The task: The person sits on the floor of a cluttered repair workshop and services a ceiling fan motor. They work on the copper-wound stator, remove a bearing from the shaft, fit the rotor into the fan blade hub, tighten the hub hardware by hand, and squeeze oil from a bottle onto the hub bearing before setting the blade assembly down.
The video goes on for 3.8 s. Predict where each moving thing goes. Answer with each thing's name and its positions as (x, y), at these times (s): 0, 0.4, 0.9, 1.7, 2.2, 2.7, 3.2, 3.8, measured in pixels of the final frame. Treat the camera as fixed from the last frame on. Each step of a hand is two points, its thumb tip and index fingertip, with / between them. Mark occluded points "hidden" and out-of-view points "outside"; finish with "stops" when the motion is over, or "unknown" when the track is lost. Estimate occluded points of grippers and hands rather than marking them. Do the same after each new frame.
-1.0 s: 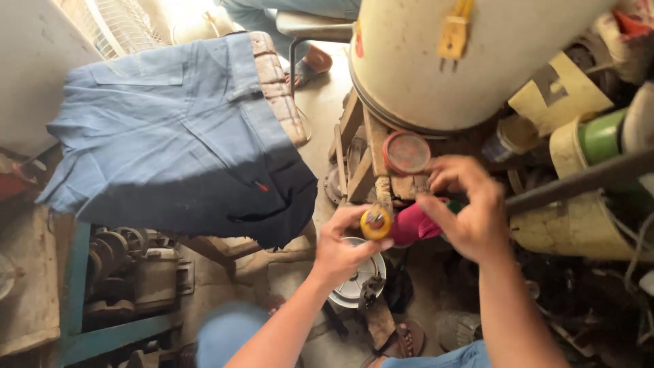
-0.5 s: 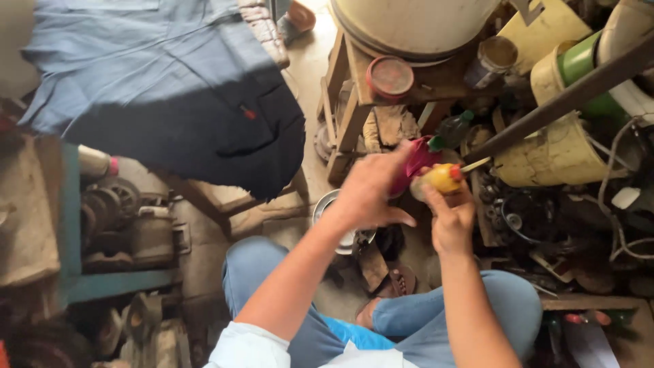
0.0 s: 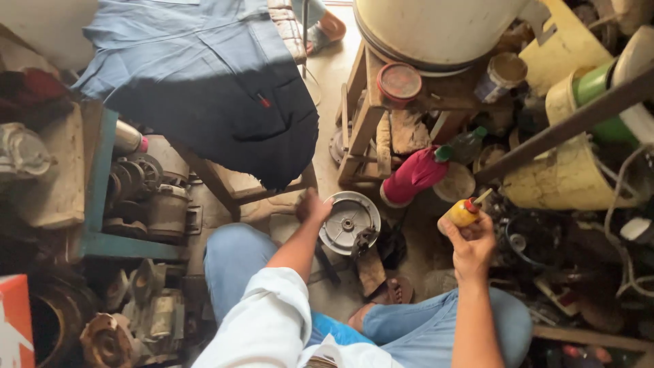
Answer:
yellow oil bottle with red cap: (459, 216) (465, 200) (468, 203) (479, 226) (444, 220) stops
round silver metal motor housing: (348, 223) (350, 223) (358, 223) (388, 221) (391, 225) stops
left hand: (336, 199)/(315, 197) (337, 222)/(331, 228) (351, 227)/(347, 221) (375, 261)/(384, 246) (380, 263)/(382, 245) stops
right hand: (447, 223)/(464, 207) (471, 204)/(465, 193) (474, 210)/(474, 196) (490, 242)/(496, 217) (434, 226)/(457, 215) (427, 227)/(448, 215) stops

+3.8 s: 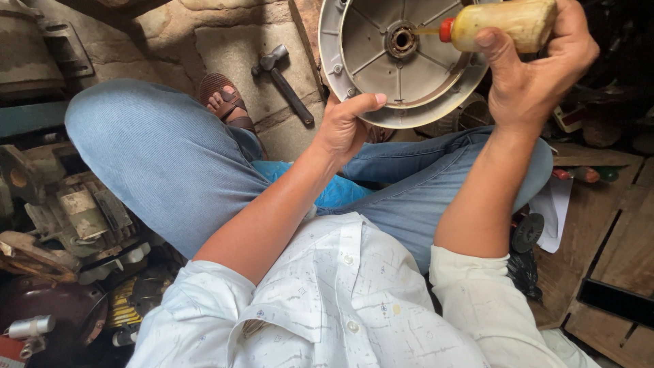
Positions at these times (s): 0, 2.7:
round silver metal motor housing: (404, 43) (362, 33)
left hand: (378, 100)/(379, 69) (354, 75)/(333, 49)
right hand: (480, 41)/(513, 11) outside

